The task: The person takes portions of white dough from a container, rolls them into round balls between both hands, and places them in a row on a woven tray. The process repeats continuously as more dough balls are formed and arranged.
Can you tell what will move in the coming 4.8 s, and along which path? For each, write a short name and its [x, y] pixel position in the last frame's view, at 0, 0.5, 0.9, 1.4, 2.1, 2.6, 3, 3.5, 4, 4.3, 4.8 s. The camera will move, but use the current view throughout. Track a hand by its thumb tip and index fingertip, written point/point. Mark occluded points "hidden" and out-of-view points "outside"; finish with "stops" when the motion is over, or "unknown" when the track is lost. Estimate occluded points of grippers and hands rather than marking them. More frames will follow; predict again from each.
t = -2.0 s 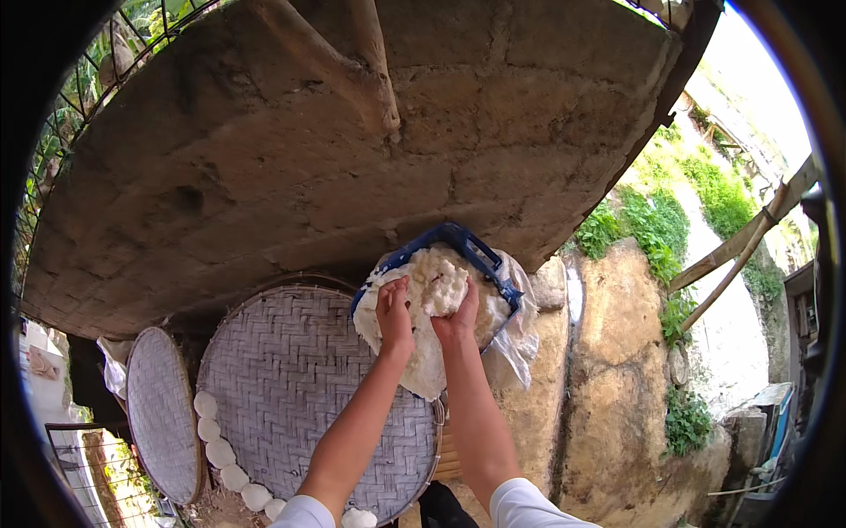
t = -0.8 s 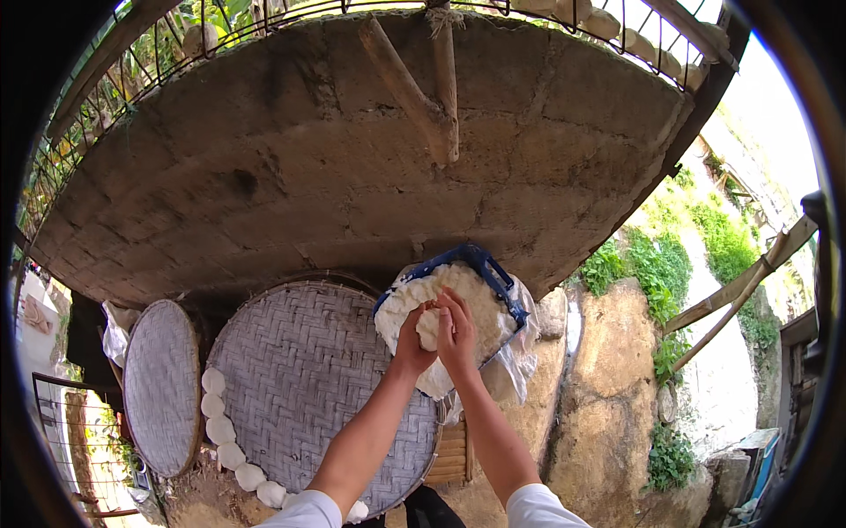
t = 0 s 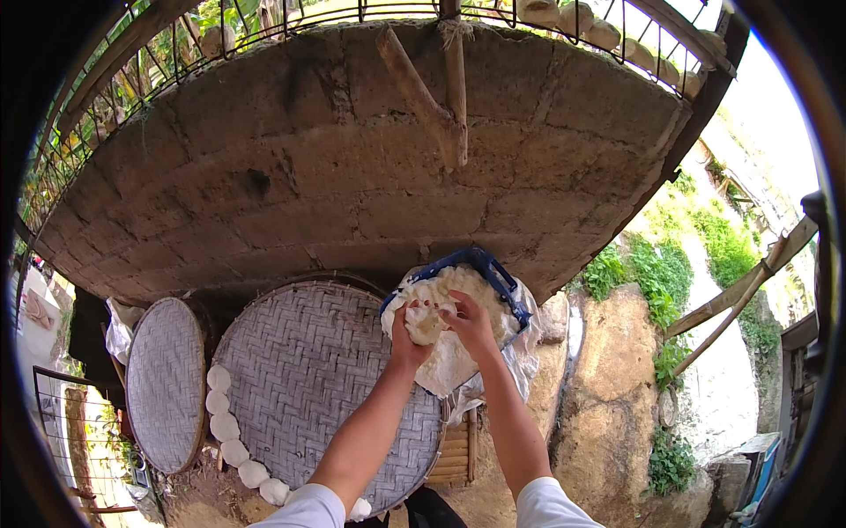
white dough ball: [423, 321] [432, 329] [399, 378] [319, 434] [300, 468] [262, 477] [266, 481] [258, 491] [248, 496] [265, 489] [251, 497]
left hand: [404, 304]/[416, 302] [410, 303]/[439, 300] [369, 359]/[390, 355] [312, 403]/[338, 412] [260, 441]/[301, 443] [249, 435]/[275, 445] [241, 448]/[272, 457] [238, 456]/[265, 463] [227, 453]/[262, 458] [219, 449]/[254, 451] [227, 450]/[264, 459]
right hand: [443, 309]/[445, 297] [435, 299]/[420, 306] [421, 363]/[412, 351] [298, 431]/[314, 401] [319, 472]/[309, 449] [260, 487]/[258, 466] [272, 483]/[270, 463] [266, 491]/[267, 469] [251, 498]/[252, 471] [283, 487]/[264, 469] [240, 506]/[245, 475]

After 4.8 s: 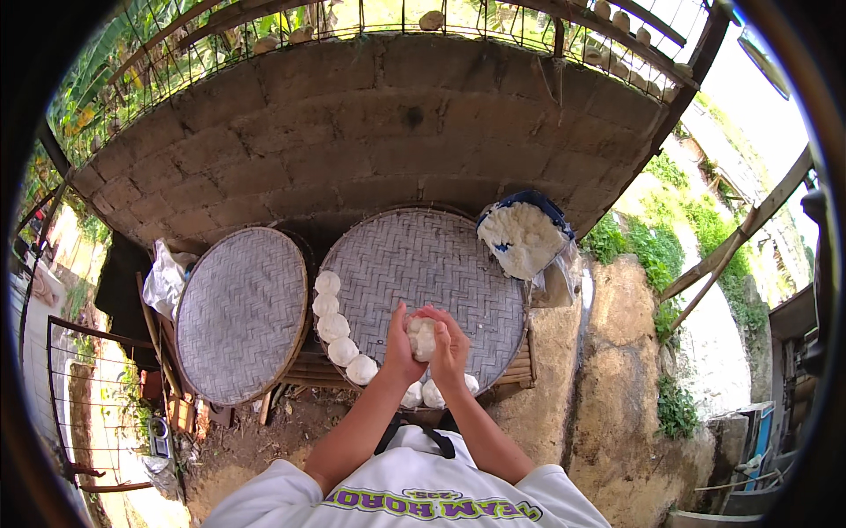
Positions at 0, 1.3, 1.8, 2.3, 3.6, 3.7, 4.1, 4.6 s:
right hand: [441, 320]/[422, 312] [456, 325]/[442, 301] [437, 329]/[438, 308] [441, 344]/[443, 314] [436, 329]/[428, 306] [446, 319]/[425, 304] [434, 328]/[418, 309] [455, 320]/[419, 310]

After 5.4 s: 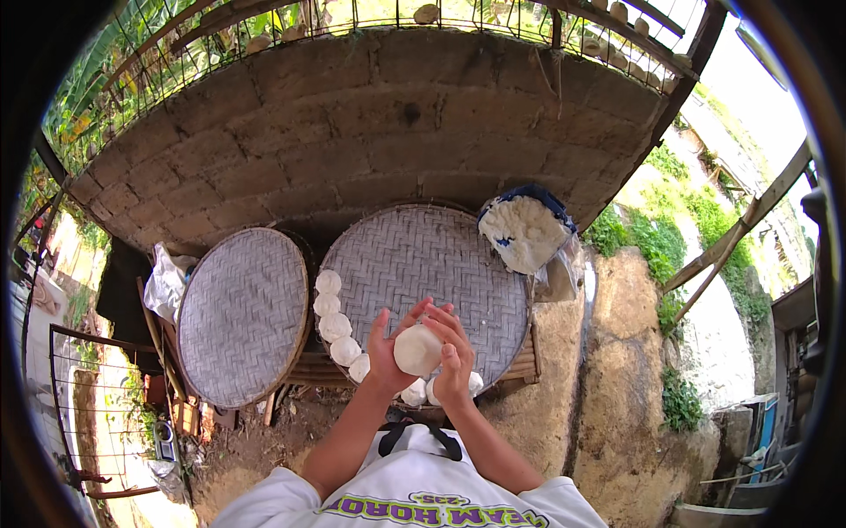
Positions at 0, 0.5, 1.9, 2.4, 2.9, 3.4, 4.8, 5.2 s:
white dough ball: [418, 350] [429, 350] [434, 357] [425, 361] [421, 348] [434, 349] [412, 338] [419, 347]
left hand: [388, 306]/[431, 301] [402, 301]/[444, 304] [401, 311]/[438, 314] [404, 310]/[439, 318] [401, 304]/[449, 312] [405, 305]/[440, 311] [363, 308]/[398, 298] [371, 323]/[407, 314]
right hand: [449, 347]/[427, 315] [456, 337]/[430, 310] [459, 344]/[426, 334] [438, 355]/[421, 329] [437, 344]/[419, 321] [467, 334]/[430, 325] [434, 313]/[405, 317] [442, 322]/[409, 320]

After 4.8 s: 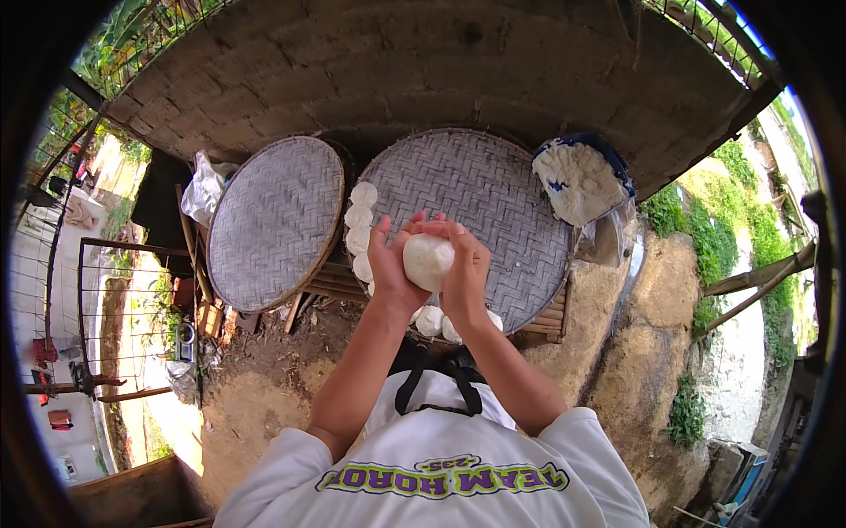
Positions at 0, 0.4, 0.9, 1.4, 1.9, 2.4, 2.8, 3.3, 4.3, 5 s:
white dough ball: [428, 261] [435, 274] [431, 274] [378, 230] [342, 194] [345, 179] [347, 176] [361, 170] [376, 183] [382, 189]
left hand: [383, 221]/[424, 216] [388, 238]/[430, 235] [385, 237]/[429, 235] [360, 199]/[399, 199] [348, 167]/[379, 174] [347, 146]/[382, 159] [344, 147]/[376, 155] [339, 144]/[367, 150] [384, 163]/[385, 176] [395, 191]/[395, 186]
right hand: [455, 238]/[425, 237] [464, 250]/[430, 242] [444, 254]/[430, 248] [396, 208]/[391, 198] [343, 178]/[358, 161] [352, 158]/[351, 155] [346, 161]/[359, 150] [380, 158]/[378, 154] [385, 161]/[387, 176] [398, 165]/[394, 190]

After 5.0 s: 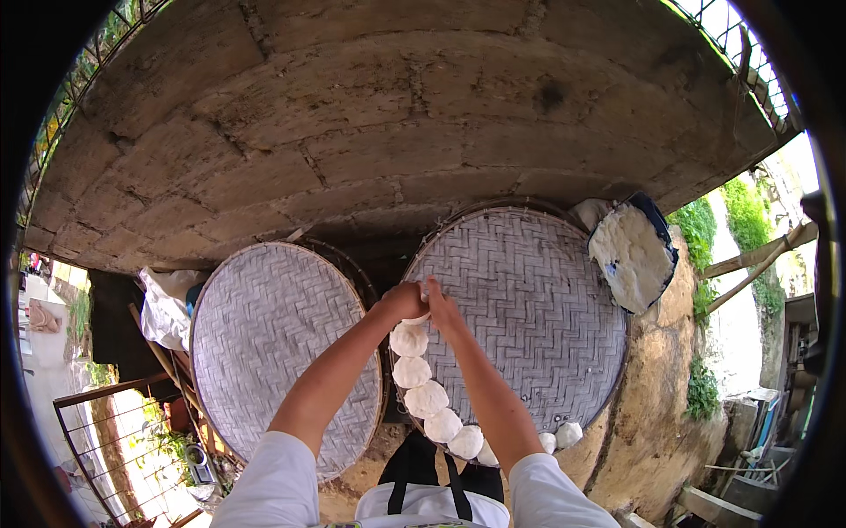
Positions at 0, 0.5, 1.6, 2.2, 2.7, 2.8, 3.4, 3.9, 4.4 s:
left hand: [431, 307]/[424, 294] [432, 312]/[427, 287] [564, 363]/[558, 353] [611, 280]/[606, 266] [606, 253]/[606, 256] [609, 257]/[604, 258] [592, 281]/[592, 276] [608, 263]/[601, 258] [611, 241]/[610, 243]
right hand: [432, 277]/[424, 299] [439, 272]/[433, 301] [626, 270]/[634, 254] [617, 270]/[616, 271] [627, 262]/[624, 255] [632, 255]/[630, 248] [604, 281]/[605, 261] [625, 250]/[623, 247] [627, 249]/[620, 246]

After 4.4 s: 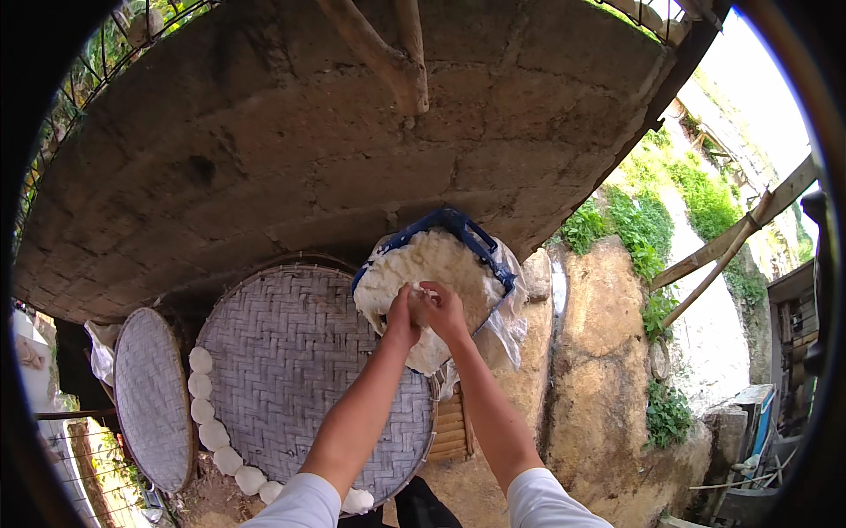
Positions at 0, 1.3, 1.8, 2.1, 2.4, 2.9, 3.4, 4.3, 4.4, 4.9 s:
white dough ball: [422, 296] [423, 297] [423, 299] [409, 324] [397, 326] [318, 411] [258, 507] outside [244, 521] outside
left hand: [405, 282]/[418, 283] [403, 277]/[423, 277] [411, 271]/[437, 270] [384, 293]/[417, 290] [358, 301]/[390, 293] [281, 373]/[322, 358] [231, 463]/[268, 463] [211, 484]/[251, 494] [202, 479]/[231, 480] [197, 491]/[231, 488]
right hand: [425, 289]/[424, 286] [425, 287]/[433, 269] [441, 274]/[438, 263] [442, 300]/[436, 286] [431, 321]/[405, 308] [323, 406]/[321, 376] [259, 515]/[249, 484] outside/[217, 520] outside/[232, 510] outside/[238, 511]

